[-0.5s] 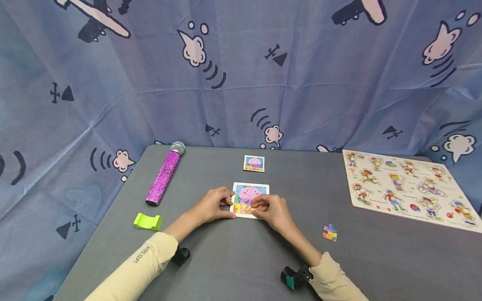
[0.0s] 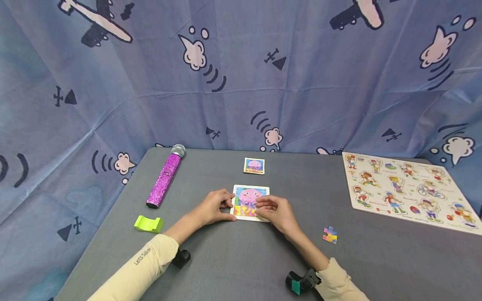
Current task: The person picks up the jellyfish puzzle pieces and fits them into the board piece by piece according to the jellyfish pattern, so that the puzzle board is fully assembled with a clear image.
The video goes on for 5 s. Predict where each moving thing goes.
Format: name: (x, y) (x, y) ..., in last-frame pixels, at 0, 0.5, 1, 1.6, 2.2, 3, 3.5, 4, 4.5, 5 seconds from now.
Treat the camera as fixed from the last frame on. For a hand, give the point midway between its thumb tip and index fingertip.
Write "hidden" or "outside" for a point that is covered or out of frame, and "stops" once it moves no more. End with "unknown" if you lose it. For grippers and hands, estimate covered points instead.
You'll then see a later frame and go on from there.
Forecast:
colorful jigsaw puzzle piece: (330, 235) (330, 235) (330, 235) (330, 235) (331, 235) (329, 229) (313, 221) (293, 216) (277, 213) (264, 213)
right hand: (265, 207) (286, 205) (308, 205) (334, 216) (340, 236) (339, 227) (325, 221) (305, 216) (289, 214) (277, 212)

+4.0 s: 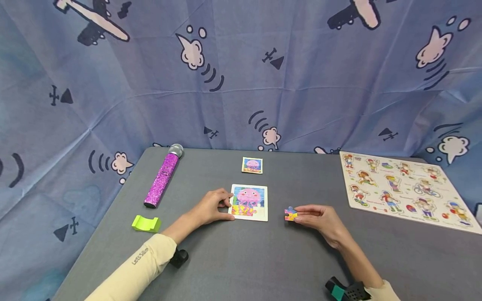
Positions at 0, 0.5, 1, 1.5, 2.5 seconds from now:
colorful jigsaw puzzle piece: (291, 215) (275, 212) (262, 212) (259, 211) (256, 210)
right hand: (303, 215) (287, 213) (275, 212) (271, 210) (269, 209)

